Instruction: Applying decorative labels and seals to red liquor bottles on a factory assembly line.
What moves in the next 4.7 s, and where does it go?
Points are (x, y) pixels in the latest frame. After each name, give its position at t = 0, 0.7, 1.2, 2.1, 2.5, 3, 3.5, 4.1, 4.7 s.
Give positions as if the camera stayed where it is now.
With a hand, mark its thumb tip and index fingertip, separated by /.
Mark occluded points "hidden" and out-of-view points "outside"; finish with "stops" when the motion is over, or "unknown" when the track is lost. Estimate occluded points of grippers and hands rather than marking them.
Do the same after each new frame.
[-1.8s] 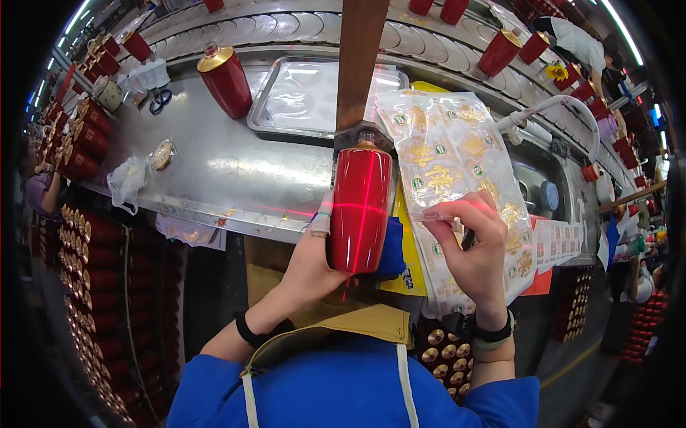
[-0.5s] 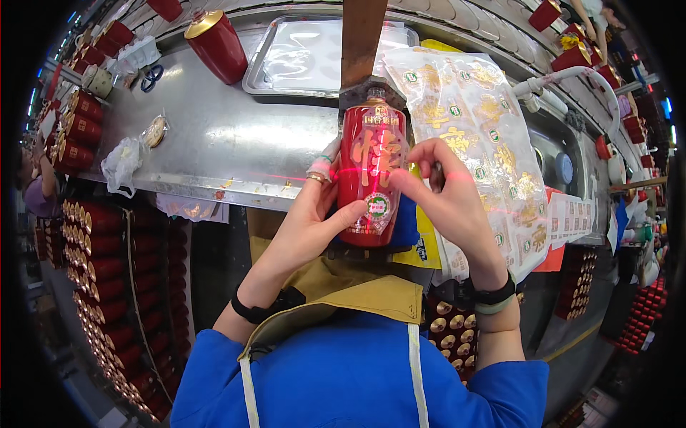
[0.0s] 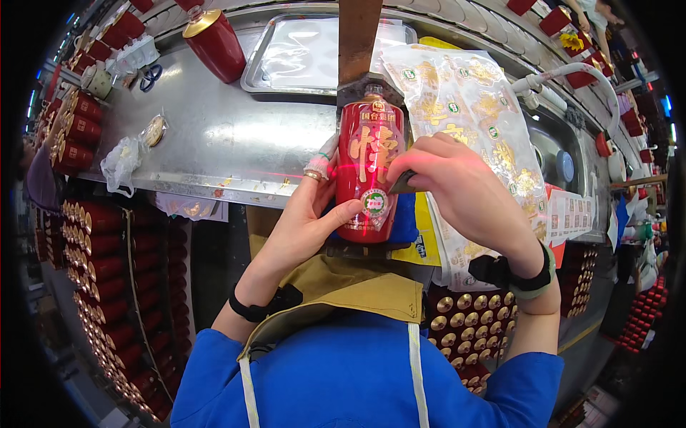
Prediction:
dark green scraper card: (403, 182) (456, 131) (424, 149) (426, 149) (426, 149) (426, 148) (425, 150) (428, 134) (427, 134)
gold lettering decal label: (374, 160) (378, 160) (375, 177) (376, 174) (375, 174) (376, 173) (375, 175) (375, 162) (375, 160)
left hand: (361, 205)/(339, 142) (379, 206)/(343, 145) (383, 221)/(344, 148) (378, 220)/(339, 151) (379, 223)/(340, 152) (379, 222)/(338, 148) (379, 223)/(343, 152) (378, 216)/(344, 149) (375, 217)/(344, 148)
right hand: (421, 182)/(402, 176) (413, 132)/(421, 114) (378, 150)/(397, 119) (381, 147)/(397, 118) (379, 147)/(397, 118) (379, 149)/(398, 117) (379, 149)/(398, 119) (384, 130)/(398, 105) (381, 128)/(397, 104)

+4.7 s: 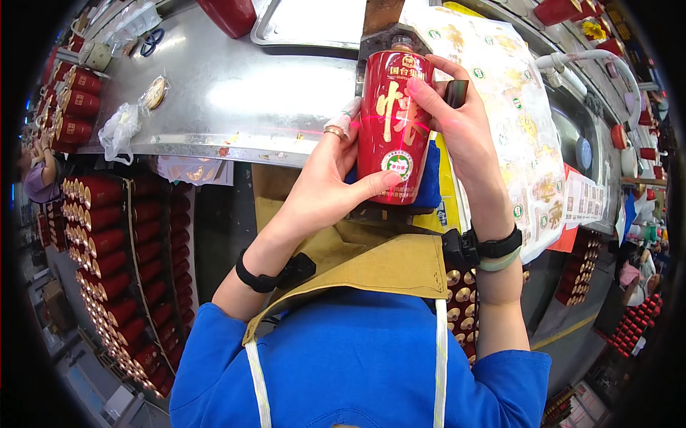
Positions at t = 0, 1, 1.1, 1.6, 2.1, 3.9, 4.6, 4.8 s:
dark green scraper card: (456, 93) (451, 111) (451, 111) (413, 228) (409, 233) (410, 237) (458, 116) (448, 114)
right hand: (408, 82)/(423, 61) (408, 95)/(429, 72) (409, 97)/(431, 73) (414, 217)/(419, 200) (408, 217)/(412, 200) (408, 222)/(411, 204) (424, 114)/(434, 108) (408, 109)/(420, 102)

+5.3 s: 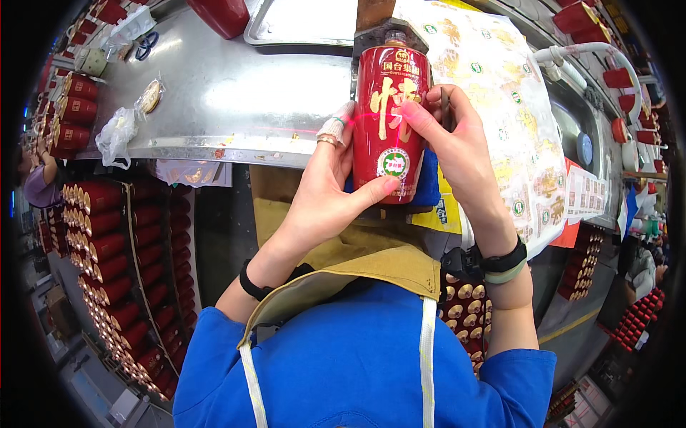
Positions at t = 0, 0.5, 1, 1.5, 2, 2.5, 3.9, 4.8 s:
dark green scraper card: (446, 109) (445, 111) (446, 110) (392, 151) (389, 54) (428, 163) (422, 176) (447, 104)
gold lettering decal label: (396, 111) (395, 113) (396, 114) (399, 115) (396, 120) (397, 112) (413, 116) (410, 119)
right hand: (404, 107)/(418, 101) (404, 108)/(418, 102) (407, 108)/(422, 104) (411, 150)/(397, 129) (404, 62)/(395, 40) (421, 168)/(426, 140) (416, 177)/(432, 151) (445, 97)/(454, 77)

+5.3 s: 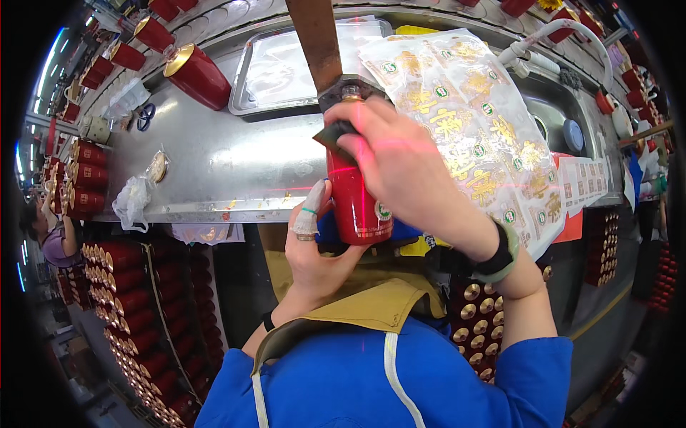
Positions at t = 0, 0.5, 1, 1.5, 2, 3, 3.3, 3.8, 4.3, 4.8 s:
dark green scraper card: (333, 137) (331, 99) (360, 105) (385, 112) (346, 105) (382, 252) (375, 274) (386, 218) (396, 152) (372, 237)
gold lettering decal label: (376, 164) (373, 165) (362, 173) (359, 171) (367, 169) (359, 162) (358, 163) (357, 166) (378, 164) (382, 159)
left hand: (368, 236)/(321, 184) (363, 240)/(316, 183) (356, 242)/(320, 183) (354, 240)/(319, 179) (359, 241)/(313, 180) (354, 237)/(317, 175) unknown
right hand: (347, 142)/(340, 118) (364, 108)/(350, 94) (369, 229)/(349, 221) (398, 130)/(387, 114) (370, 110)/(356, 95) (409, 252)/(391, 244) (392, 271)/(383, 262) (384, 256)/(366, 259) (395, 186)/(377, 179) (404, 253)/(380, 235)

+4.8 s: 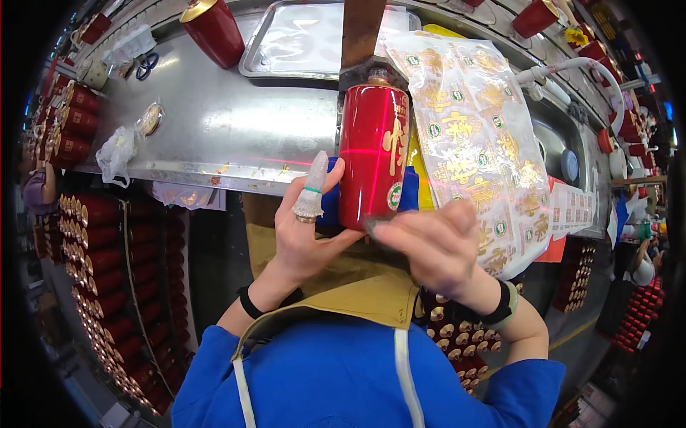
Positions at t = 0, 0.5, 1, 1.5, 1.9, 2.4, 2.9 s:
dark green scraper card: (374, 226) (435, 184) (445, 205) (422, 215) (382, 208) (403, 173) (427, 188)
left hand: (363, 227)/(332, 161) (365, 233)/(328, 158) (362, 228)/(339, 153) (332, 192)/(327, 151) (364, 249)/(366, 230) (361, 241)/(367, 227) (358, 232)/(337, 178)
right hand: (403, 247)/(385, 225) (433, 190)/(442, 160) (440, 208)/(451, 186) (423, 216)/(429, 192) (391, 216)/(385, 186) (408, 178)/(407, 150) (434, 180)/(434, 153)

